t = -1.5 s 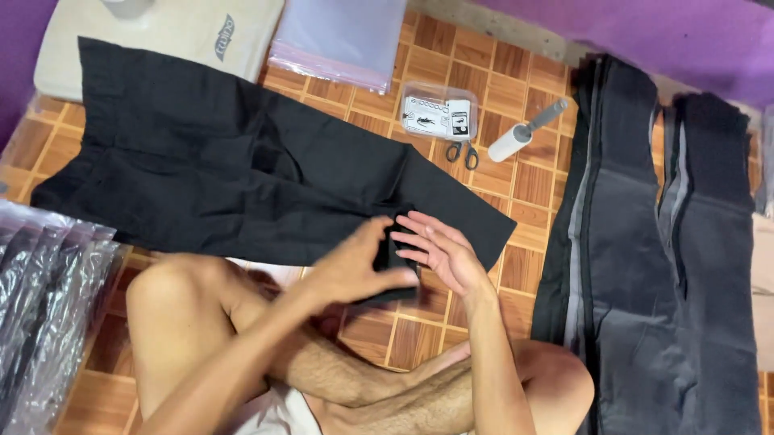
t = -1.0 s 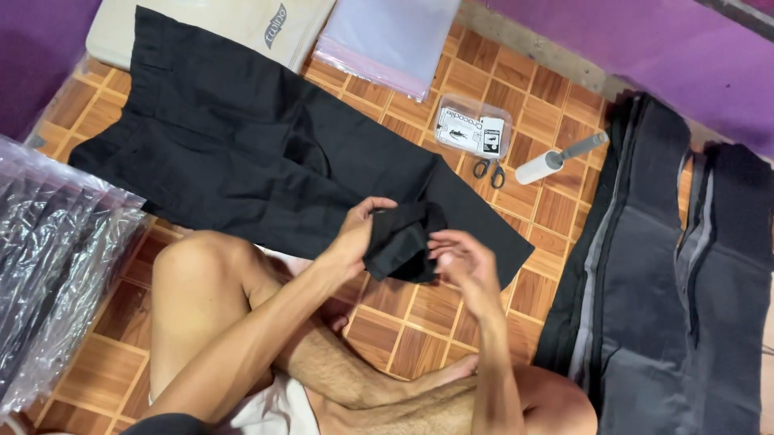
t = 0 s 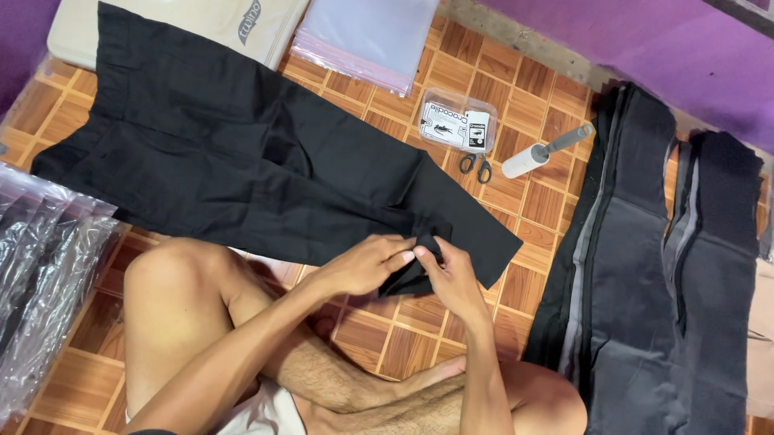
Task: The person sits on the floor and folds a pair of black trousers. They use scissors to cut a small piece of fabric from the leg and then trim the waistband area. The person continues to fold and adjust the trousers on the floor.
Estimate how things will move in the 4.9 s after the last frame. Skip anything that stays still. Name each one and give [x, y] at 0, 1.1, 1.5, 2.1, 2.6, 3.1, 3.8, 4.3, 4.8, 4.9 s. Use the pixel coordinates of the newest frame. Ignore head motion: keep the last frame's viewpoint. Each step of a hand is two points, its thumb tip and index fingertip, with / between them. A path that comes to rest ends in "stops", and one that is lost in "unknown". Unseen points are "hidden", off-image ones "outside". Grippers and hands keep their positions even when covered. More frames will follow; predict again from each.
black trousers: [260, 155] [262, 158] [262, 159] [262, 158] [260, 158] [260, 158] [256, 152] [249, 159] [227, 183] [234, 182]
small black-handled scissors: [476, 163] [476, 163] [476, 163] [476, 163] [476, 163] [476, 163] [476, 163] [478, 211] [474, 262] [473, 261]
left hand: [407, 253]/[420, 248] [410, 244]/[418, 237] [411, 245]/[420, 237] [417, 253]/[417, 246] [416, 251]/[419, 241] [415, 248]/[417, 235] [410, 243]/[415, 233] [411, 244]/[418, 234] [401, 245]/[406, 237] [400, 241]/[406, 232]
right hand: [417, 248]/[424, 266] [436, 245]/[431, 235] [436, 243]/[435, 232] [417, 246]/[420, 244] [431, 240]/[426, 248] [446, 236]/[438, 226] [460, 211]/[488, 163] [471, 214]/[473, 220] [477, 265]/[492, 267] [477, 267]/[492, 263]

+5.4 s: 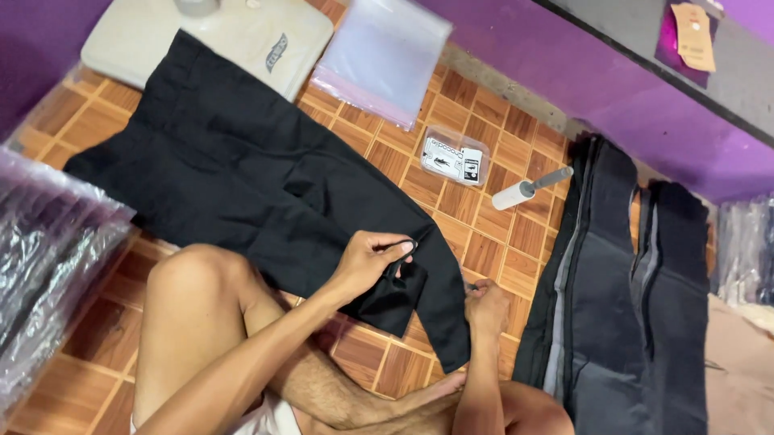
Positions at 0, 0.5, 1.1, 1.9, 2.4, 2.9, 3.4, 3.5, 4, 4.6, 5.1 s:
black trousers: [269, 193] [304, 194] [308, 204] [301, 194] [295, 190] [297, 188] [297, 189] [296, 188] [292, 186] stops
small black-handled scissors: [469, 288] [493, 279] [491, 280] [428, 264] [422, 260] [423, 262] [426, 261] [432, 257] [490, 283] stops
left hand: [407, 251]/[411, 241] [419, 261]/[424, 252] [420, 260]/[427, 252] [408, 235]/[415, 229] [405, 236]/[415, 233] [405, 236]/[413, 232] [408, 235]/[413, 227] [409, 236]/[414, 229] [407, 238]/[411, 230] [418, 271]/[407, 251] [397, 247]/[385, 229]
right hand: [475, 293]/[475, 289] [486, 289]/[494, 285] [477, 290]/[488, 284] [403, 284]/[423, 260] [410, 281]/[418, 261] [409, 279]/[416, 265] [413, 280]/[420, 266] [419, 274]/[427, 260] [483, 294]/[483, 295] [424, 277]/[417, 286] [426, 281]/[432, 264]

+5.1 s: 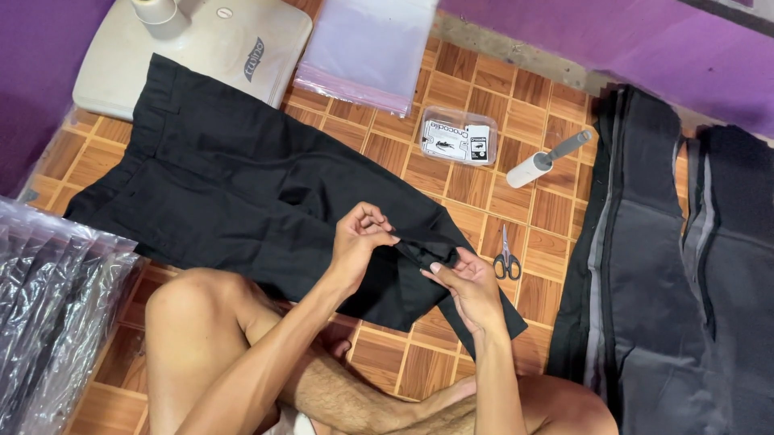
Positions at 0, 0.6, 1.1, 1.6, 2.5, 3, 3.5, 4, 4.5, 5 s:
small black-handled scissors: [505, 257] [505, 257] [505, 257] [505, 257] [505, 257] [505, 257] [502, 246] [507, 246] [515, 260] [443, 244]
left hand: [396, 239]/[380, 223] [399, 239]/[390, 213] [413, 241]/[419, 234] [425, 253]/[428, 244] [417, 251]/[423, 242] [416, 252]/[418, 242] [407, 239]/[403, 226] [401, 230]/[383, 217] [389, 218]/[375, 214] [393, 222]/[395, 212]
right hand: [434, 269]/[438, 251] [446, 255]/[439, 243] [439, 252]/[453, 260] [425, 260]/[431, 237] [433, 255]/[428, 250] [435, 256]/[431, 255] [486, 252]/[494, 243] [502, 266]/[515, 260] [503, 268]/[518, 273] [427, 259]/[445, 233]

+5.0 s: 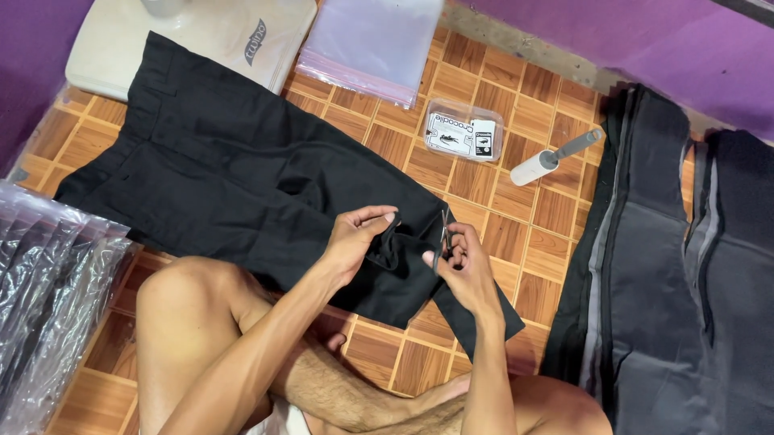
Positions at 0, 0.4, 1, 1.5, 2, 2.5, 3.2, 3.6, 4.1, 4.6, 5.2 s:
small black-handled scissors: [444, 242] [416, 239] [423, 237] [510, 264] [502, 246] [503, 255] stops
left hand: [393, 217]/[394, 207] [390, 222]/[399, 214] [388, 217]/[395, 209] [382, 220]/[396, 212] [377, 236]/[410, 223] [365, 231]/[396, 202] [424, 287]/[437, 274] [422, 264]/[418, 240] [407, 238]/[412, 241] [414, 240]/[419, 250] [427, 256]/[432, 240]
right hand: [426, 256]/[445, 230] [422, 268]/[425, 224] [427, 252]/[429, 223] [504, 273]/[518, 269] [480, 255]/[486, 253] [432, 257]/[430, 262] [458, 252]/[455, 256] [420, 250]/[425, 236] [439, 248]/[437, 244] [469, 237]/[459, 233] [449, 253]/[453, 230]

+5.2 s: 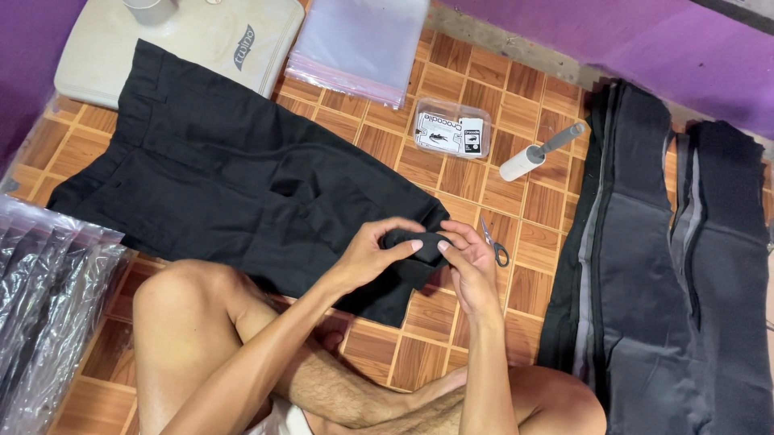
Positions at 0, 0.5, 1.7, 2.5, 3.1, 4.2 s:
small black-handled scissors: [493, 245] [493, 245] [487, 242] [449, 248] [425, 244] [479, 255]
left hand: [417, 248]/[422, 233] [410, 242]/[418, 235] [411, 244]/[416, 234] [398, 223]/[406, 217] stops
right hand: [440, 245]/[443, 223] [430, 246]/[429, 235] [483, 261]/[492, 245] [434, 261]/[449, 236] [426, 269]/[431, 238] [469, 269]/[480, 266]

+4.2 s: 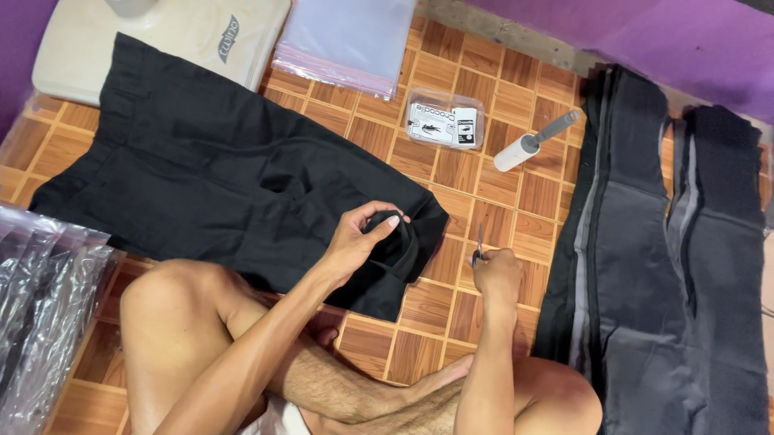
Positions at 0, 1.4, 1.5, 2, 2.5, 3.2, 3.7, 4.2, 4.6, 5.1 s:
black trousers: [252, 181] [295, 200] [301, 210] [309, 211] [323, 224] [344, 241] [333, 242] [313, 225] [300, 206] [284, 186]
small black-handled scissors: [479, 248] [509, 220] stops
left hand: [398, 219]/[402, 212] [426, 280]/[411, 297] [427, 276]/[428, 293] [421, 256]/[421, 268] [446, 264]/[447, 261] [497, 290]/[482, 303] [479, 302]/[493, 267] [472, 294]/[471, 252] [472, 301]/[467, 276] [472, 326]/[483, 294]
right hand: [469, 263]/[480, 259] [473, 282]/[472, 273] [469, 285]/[469, 276] [483, 292]/[478, 286] [490, 285]/[480, 281] [522, 283]/[519, 281] [526, 275]/[515, 279] [524, 268]/[514, 282] [484, 281]/[485, 275] [540, 275]/[542, 261]

